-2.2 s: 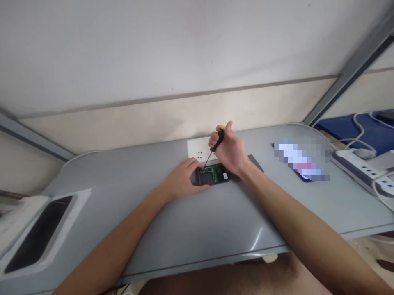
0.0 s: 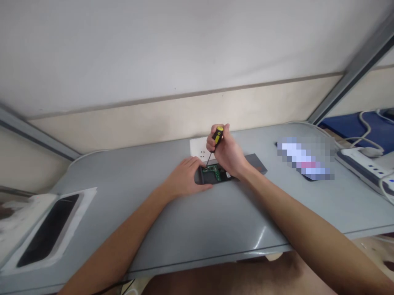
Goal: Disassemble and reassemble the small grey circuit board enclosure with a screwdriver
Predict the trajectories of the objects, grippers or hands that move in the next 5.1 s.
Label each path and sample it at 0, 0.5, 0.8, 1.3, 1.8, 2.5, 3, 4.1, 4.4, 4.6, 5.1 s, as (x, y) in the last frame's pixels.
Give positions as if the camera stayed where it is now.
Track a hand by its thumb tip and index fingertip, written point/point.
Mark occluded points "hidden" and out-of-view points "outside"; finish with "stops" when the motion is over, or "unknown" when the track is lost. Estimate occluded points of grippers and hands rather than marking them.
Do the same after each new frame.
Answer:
black and yellow screwdriver: (215, 142) (226, 132) (245, 125) (246, 124) (254, 121) (251, 124) (263, 118) (266, 120) (261, 126) (269, 129) (247, 162)
green circuit board: (217, 173) (217, 173) (217, 173) (217, 173) (216, 172) (218, 175) (233, 205) (230, 200) stops
left hand: (211, 187)/(206, 171) (203, 165)/(202, 170) (207, 162)/(206, 165) (216, 148)/(215, 151) (224, 182)/(223, 162) (225, 183)/(227, 164) (240, 217)/(245, 192) (208, 187)/(211, 182) (206, 188)/(212, 186) (205, 188)/(210, 187) (201, 181)/(205, 172)
right hand: (233, 114)/(217, 133) (245, 107)/(228, 124) (263, 105)/(245, 119) (262, 108)/(247, 120) (268, 106)/(258, 117) (265, 110)/(253, 120) (288, 101)/(264, 114) (290, 102)/(271, 114) (283, 105)/(263, 119) (279, 117)/(259, 131) (241, 162)/(240, 164)

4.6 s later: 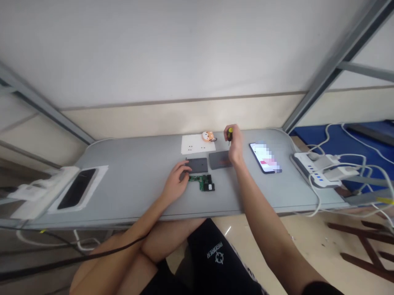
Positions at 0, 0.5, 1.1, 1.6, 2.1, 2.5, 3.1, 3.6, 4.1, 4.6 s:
black and yellow screwdriver: (230, 134) (221, 157) (221, 156) (221, 156) (221, 155) (223, 154) stops
left hand: (187, 173)/(191, 172) (184, 167)/(188, 161) (181, 165)/(184, 159) (148, 153)/(151, 153) (200, 188)/(203, 182) (183, 160)/(186, 158) stops
right hand: (236, 126)/(225, 135) (216, 156)/(216, 157) (219, 157)/(216, 157) (220, 157)/(217, 156) (219, 157)/(216, 156) (221, 156)/(218, 156) (219, 155)/(219, 153) (219, 157)/(218, 157) stops

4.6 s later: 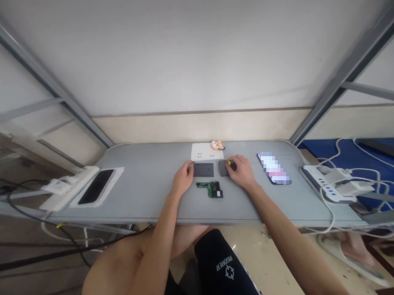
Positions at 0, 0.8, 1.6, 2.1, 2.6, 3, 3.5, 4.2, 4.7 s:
black and yellow screwdriver: (233, 165) (221, 189) (214, 168) (214, 170) (235, 153) (228, 151) (226, 151) (229, 150) (226, 153)
green circuit board: (212, 188) (210, 187) (204, 166) (204, 168) stops
left hand: (192, 167)/(195, 163) (190, 167)/(192, 163) (190, 169)/(193, 166) (189, 167)/(193, 164) (196, 168)/(199, 159) (201, 171)/(201, 160) (207, 171)/(208, 159) (211, 176)/(211, 164) (205, 167)/(206, 166)
right hand: (228, 165)/(228, 165) (211, 193)/(211, 187) (207, 174)/(207, 170) (207, 178)/(206, 170) (233, 148)/(228, 150) (225, 148)/(223, 150) (224, 148)/(222, 149) (234, 142)/(229, 148) (231, 142)/(225, 151)

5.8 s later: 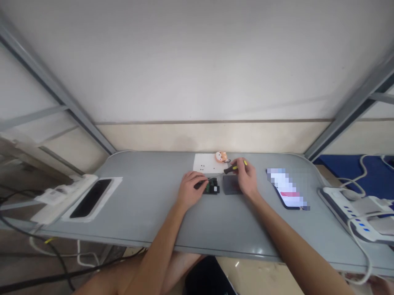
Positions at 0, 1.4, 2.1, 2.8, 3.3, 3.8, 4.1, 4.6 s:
black and yellow screwdriver: (232, 168) (225, 167) (221, 168) (212, 165) (216, 164) (220, 164) (223, 162) (224, 162)
left hand: (207, 181)/(208, 181) (211, 190)/(212, 181) stops
right hand: (239, 158)/(232, 166) (224, 164)/(223, 164) (220, 167)/(219, 164) (208, 162)/(214, 164) (211, 159)/(219, 160) (221, 154)/(219, 160) (230, 149)/(220, 156) (229, 149)/(220, 155)

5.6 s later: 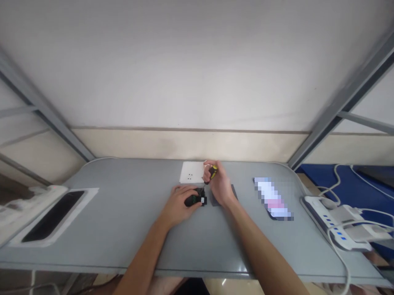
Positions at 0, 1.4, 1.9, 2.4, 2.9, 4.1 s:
right hand: (217, 160)/(208, 167) (219, 160)/(212, 170) (217, 161)/(208, 168) (216, 160)/(207, 166) (215, 161)/(206, 167) (210, 163)/(215, 172)

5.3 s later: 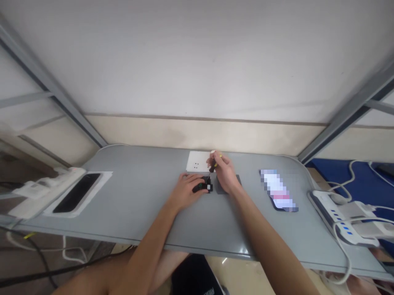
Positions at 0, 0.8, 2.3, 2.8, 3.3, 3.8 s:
right hand: (216, 153)/(213, 158) (219, 151)/(216, 156) (217, 153)/(220, 160) (216, 154)/(220, 162) (220, 153)/(220, 161) (222, 151)/(217, 156)

